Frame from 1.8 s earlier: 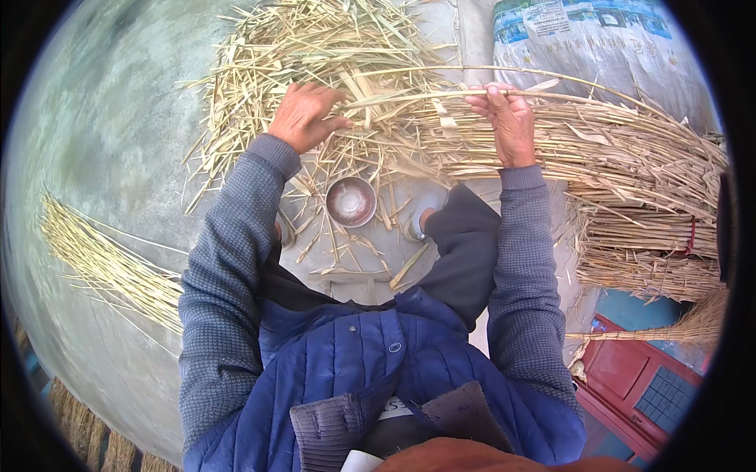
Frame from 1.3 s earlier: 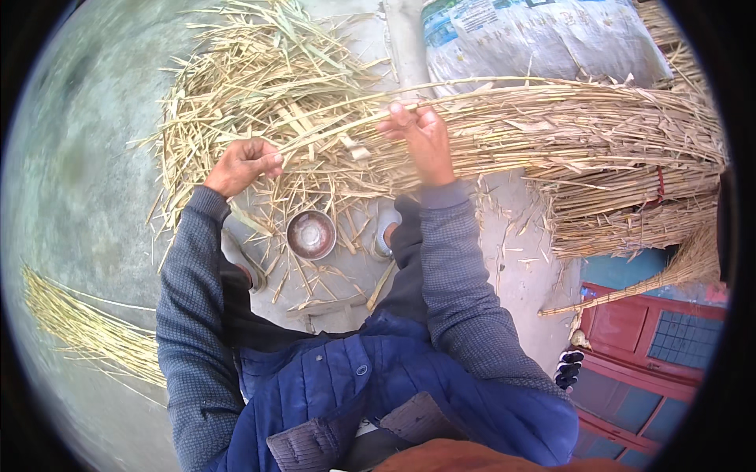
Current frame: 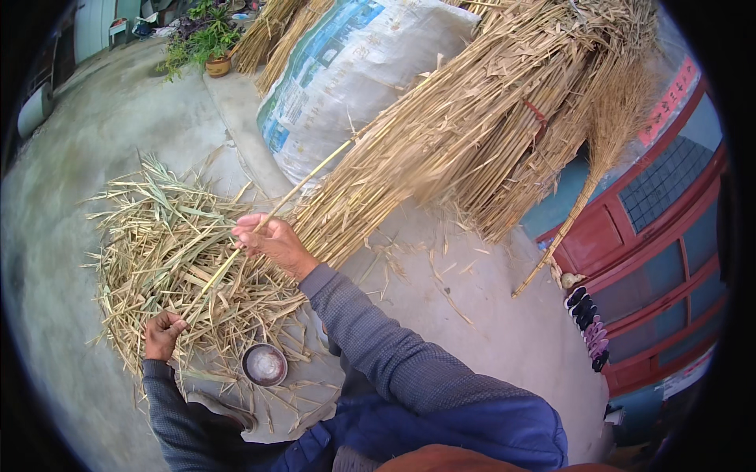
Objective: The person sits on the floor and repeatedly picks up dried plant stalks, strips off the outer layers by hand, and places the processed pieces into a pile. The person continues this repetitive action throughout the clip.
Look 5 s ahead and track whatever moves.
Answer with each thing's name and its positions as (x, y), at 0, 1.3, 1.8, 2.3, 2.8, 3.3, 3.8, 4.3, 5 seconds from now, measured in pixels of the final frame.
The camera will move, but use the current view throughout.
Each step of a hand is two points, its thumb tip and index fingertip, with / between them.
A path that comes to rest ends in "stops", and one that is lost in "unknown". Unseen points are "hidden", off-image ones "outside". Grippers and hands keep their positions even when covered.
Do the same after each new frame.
long dried reed stalk: (289, 195) (255, 224) (246, 229) (239, 236) (241, 235) (235, 238) (237, 243) (231, 250) (230, 237)
left hand: (182, 323)/(180, 324) (130, 326)/(117, 325) (180, 313)/(174, 313) (197, 301)/(186, 293) (178, 319)/(169, 310) (153, 317)/(153, 318) (148, 310)/(138, 310) (139, 318)/(141, 324) (160, 327)/(152, 328)
right hand: (245, 232)/(242, 227) (239, 223)/(243, 227) (205, 268)/(204, 270) (201, 271)/(201, 271) (209, 262)/(212, 262) (205, 264)/(209, 263) (206, 272)/(209, 270) (198, 273)/(202, 273) (211, 250)/(214, 250)

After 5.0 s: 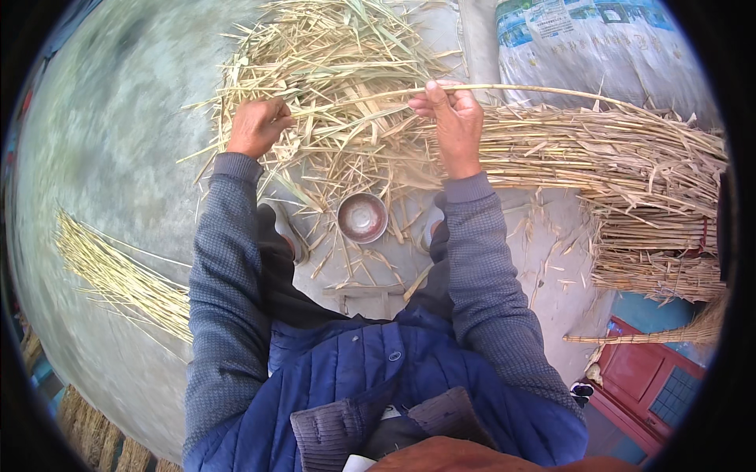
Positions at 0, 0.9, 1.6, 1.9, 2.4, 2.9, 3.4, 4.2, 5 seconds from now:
long dried reed stalk: (455, 87) (436, 102) (438, 97) (430, 97) (408, 102) (406, 101) (410, 104) (416, 105) (385, 99)
left hand: (294, 122)/(283, 118) (264, 77)/(266, 80) (301, 113)/(295, 102) (290, 94)/(291, 94) (338, 121)/(328, 116) (368, 119)/(361, 105) (341, 125)/(336, 118) (267, 78)/(269, 84) (311, 116)/(299, 113)
right hand: (431, 85)/(429, 86) (419, 99)/(416, 100) (426, 94)/(423, 93) (423, 92)/(420, 93) (400, 96)/(397, 101) (420, 92)/(418, 96) (434, 92)/(432, 96) (451, 101)/(450, 100) (448, 88)/(444, 87)

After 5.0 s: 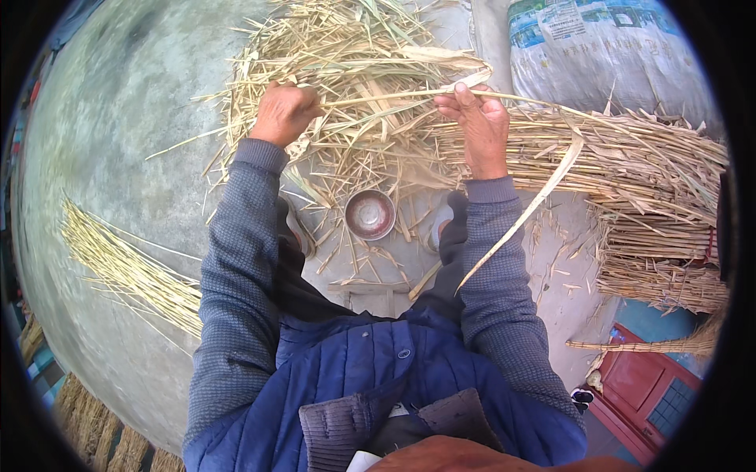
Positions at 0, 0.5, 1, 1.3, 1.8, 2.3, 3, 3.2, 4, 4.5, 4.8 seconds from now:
long dried reed stalk: (396, 96) (389, 101) (389, 101) (385, 102) (371, 100) (368, 106) (370, 106) (357, 103) (357, 99) (348, 100) (343, 113)
left hand: (321, 112)/(309, 108) (378, 111)/(373, 109) (345, 116)/(339, 111) (293, 81)/(291, 85) (372, 107)/(366, 98) (368, 115)/(361, 103) (330, 86)/(320, 81) (369, 106)/(360, 98) (330, 65)/(323, 60) (360, 105)/(352, 100) (336, 119)/(328, 112)
right hand: (460, 86)/(455, 85) (431, 94)/(429, 92) (445, 94)/(444, 91) (456, 92)/(455, 91) (410, 92)/(411, 93) (428, 92)/(425, 90) (420, 94)/(419, 96) (420, 91)/(416, 93) (425, 91)/(424, 93) (424, 91)/(420, 91) (441, 94)/(437, 93)

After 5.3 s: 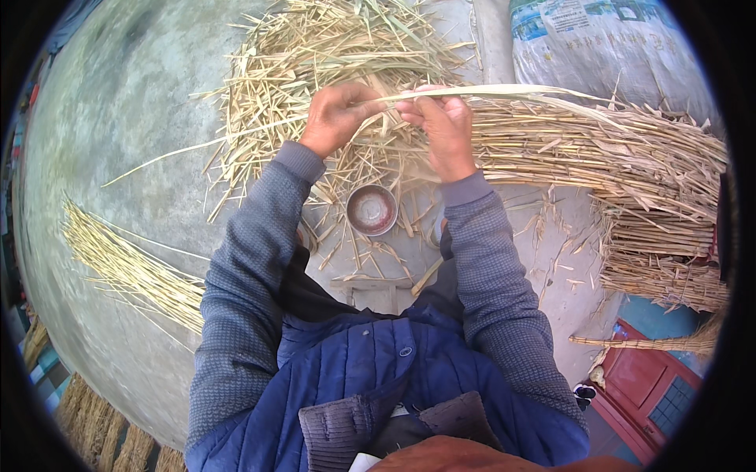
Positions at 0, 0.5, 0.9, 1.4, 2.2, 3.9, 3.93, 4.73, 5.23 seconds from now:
long dried reed stalk: (337, 109) (336, 109) (324, 96) (323, 97) (310, 111) (304, 120) (304, 121) (190, 196) (193, 291)
left hand: (382, 106)/(376, 103) (295, 67)/(274, 55) (359, 95)/(351, 92) (359, 104)/(351, 99) (272, 58)/(256, 54) (355, 108)/(346, 104) (356, 109)/(347, 105) (245, 184)/(235, 181) (201, 296)/(195, 289)
right hand: (418, 96)/(416, 89) (430, 94)/(427, 91) (425, 89)/(421, 86) (428, 87)/(422, 85) (430, 93)/(425, 94) (427, 90)/(425, 85) (422, 92)/(421, 87) (402, 118)/(400, 106) (442, 92)/(471, 75)

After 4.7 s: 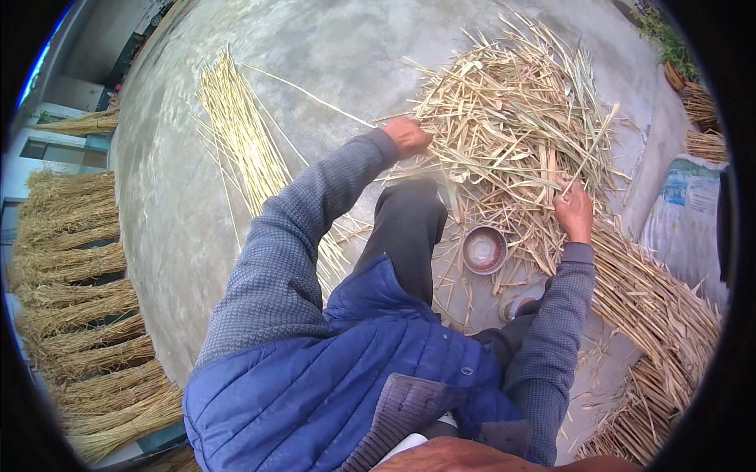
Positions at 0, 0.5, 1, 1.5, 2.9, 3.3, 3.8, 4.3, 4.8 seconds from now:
long dried reed stalk: (372, 125) (296, 194) hidden hidden hidden hidden hidden hidden hidden
long dried reed stalk: hidden hidden hidden (666, 307) (680, 247) (680, 244) (679, 243) (660, 229) (629, 208)
left hand: (421, 152)/(415, 144) (300, 204)/(299, 195) (549, 189)/(544, 181) (529, 212)/(530, 203) (532, 116)/(523, 111) (545, 165)/(542, 159) (545, 140)/(542, 130) (512, 142)/(509, 134) (568, 172)/(564, 165)
right hand: (563, 195)/(567, 186) (600, 196)/(623, 199) (638, 280)/(647, 286) (656, 283)/(658, 285) (616, 192)/(611, 200) (617, 190)/(611, 197) (609, 188)/(603, 193) (622, 190)/(618, 190) (602, 180)/(592, 180)

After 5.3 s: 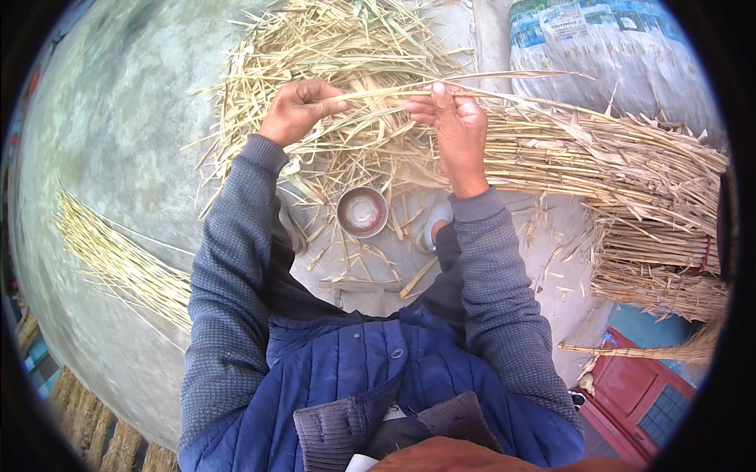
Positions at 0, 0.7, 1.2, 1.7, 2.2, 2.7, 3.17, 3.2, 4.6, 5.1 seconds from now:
long dried reed stalk: (484, 96) (471, 103) (485, 99) (453, 94) (452, 90) (460, 89) (465, 88) (463, 88) (413, 92) (425, 89)
left hand: (344, 105)/(342, 100) (363, 110)/(358, 93) (299, 125)/(290, 123) (360, 102)/(356, 93) (326, 95)/(323, 95) (330, 104)/(320, 88) (298, 76)/(290, 73) (304, 79)/(292, 71) (365, 104)/(360, 98) (299, 73)/(299, 70)
right hand: (438, 85)/(426, 90) (393, 104)/(388, 106) (451, 99)/(446, 92) (412, 92)/(410, 93) (437, 84)/(434, 87) (446, 80)/(441, 86) (447, 78)/(443, 87) (444, 79)/(439, 87) (409, 88)/(405, 92) (437, 82)/(433, 84)

